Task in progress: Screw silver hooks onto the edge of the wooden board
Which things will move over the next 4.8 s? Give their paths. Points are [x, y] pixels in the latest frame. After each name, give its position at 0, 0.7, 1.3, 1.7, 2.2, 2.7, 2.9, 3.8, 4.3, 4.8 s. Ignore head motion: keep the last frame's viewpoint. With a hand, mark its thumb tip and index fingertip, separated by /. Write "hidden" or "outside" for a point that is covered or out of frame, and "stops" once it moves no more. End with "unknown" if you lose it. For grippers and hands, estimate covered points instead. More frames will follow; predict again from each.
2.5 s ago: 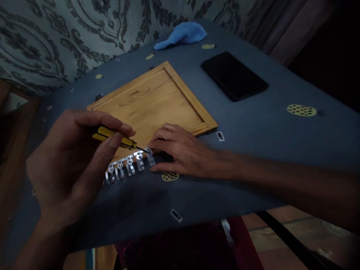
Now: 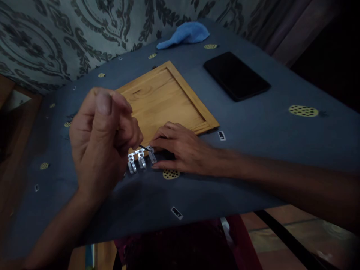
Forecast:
yellow-handled screwdriver: [139, 146] [145, 148] [107, 131] [104, 130] [113, 134] [127, 138] [136, 119] stops
right hand: [150, 171]/[150, 150] [150, 171]/[150, 151] [150, 172]/[148, 148] [153, 159]/[149, 148] [160, 139]/[154, 139] [160, 137]/[154, 138] [159, 138]/[154, 138] [159, 137]/[155, 138] [159, 135]/[156, 137] [157, 134]/[159, 138]

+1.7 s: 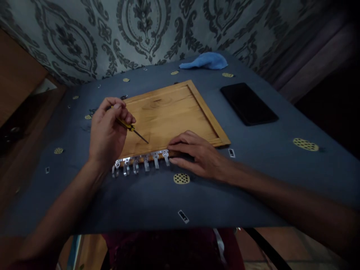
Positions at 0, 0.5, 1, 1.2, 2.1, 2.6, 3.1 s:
yellow-handled screwdriver: [130, 127] [130, 133] [142, 138] [154, 123] stops
silver hook: hidden [87, 129] [87, 129] [87, 129] [87, 129] [85, 128] [94, 125]
left hand: [126, 101]/[122, 106] [121, 118]/[119, 127] [133, 130]/[129, 127] [128, 122]/[123, 113] [87, 126]/[82, 124] [87, 122]/[87, 121] [95, 116]/[97, 115]
right hand: [170, 162]/[165, 151] [178, 145]/[172, 144] [178, 143]/[172, 143] [178, 144]/[172, 143] [178, 143]/[172, 143] [179, 141]/[173, 142] [176, 141]/[175, 144]

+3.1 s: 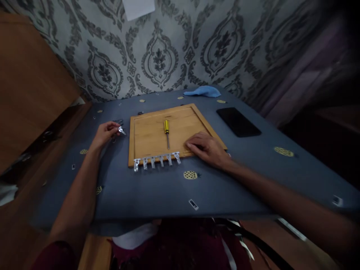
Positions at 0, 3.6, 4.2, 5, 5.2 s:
silver hook: [121, 130] [139, 137] [130, 134] [122, 131] [124, 132]
left hand: [120, 125]/[120, 124] [139, 129]/[139, 127] [129, 128]/[131, 127] [122, 129]/[125, 129] [124, 130]/[127, 131]

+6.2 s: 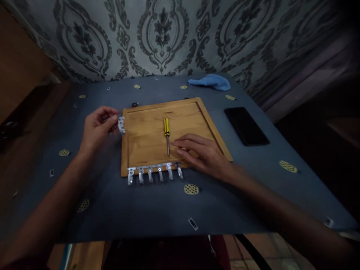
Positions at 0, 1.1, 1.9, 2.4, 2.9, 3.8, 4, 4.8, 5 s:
silver hook: [121, 125] [171, 157] [193, 168] stops
left hand: [122, 118]/[119, 115] [175, 146]/[169, 146] [192, 184]/[193, 161] [191, 183]/[195, 160] [191, 181]/[196, 160] [190, 176]/[192, 159] [189, 176]/[192, 158] [189, 173]/[193, 160] [188, 173]/[192, 160]
right hand: [180, 152]/[172, 147] [173, 173]/[170, 171] [194, 178]/[192, 181] [192, 178]/[190, 184] [192, 177]/[191, 184] [209, 174]/[200, 169] [204, 177]/[195, 169] [207, 177]/[191, 170] [208, 176]/[191, 170]

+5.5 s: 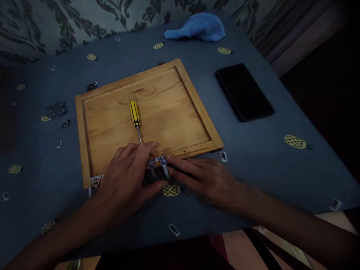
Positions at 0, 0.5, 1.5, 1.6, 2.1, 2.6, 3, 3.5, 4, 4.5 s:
left hand: [158, 175]/[158, 148] [159, 174]/[161, 151] [134, 143]/[131, 128] [115, 130]/[112, 118] [53, 123]/[54, 118] [74, 129]/[67, 122] [78, 130]/[70, 122] [78, 130]/[73, 123] [73, 131]/[72, 125] [71, 123]/[67, 117]
right hand: [184, 175]/[167, 169] [184, 174]/[166, 168] [181, 175]/[167, 171] [180, 175]/[167, 171] [178, 175]/[165, 171] stops

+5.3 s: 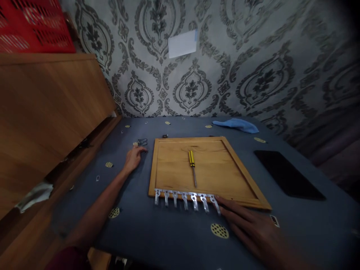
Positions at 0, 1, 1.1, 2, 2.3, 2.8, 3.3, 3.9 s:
small screw: hidden hidden hidden [138, 152] [141, 152] [207, 191] [214, 195] [214, 196]

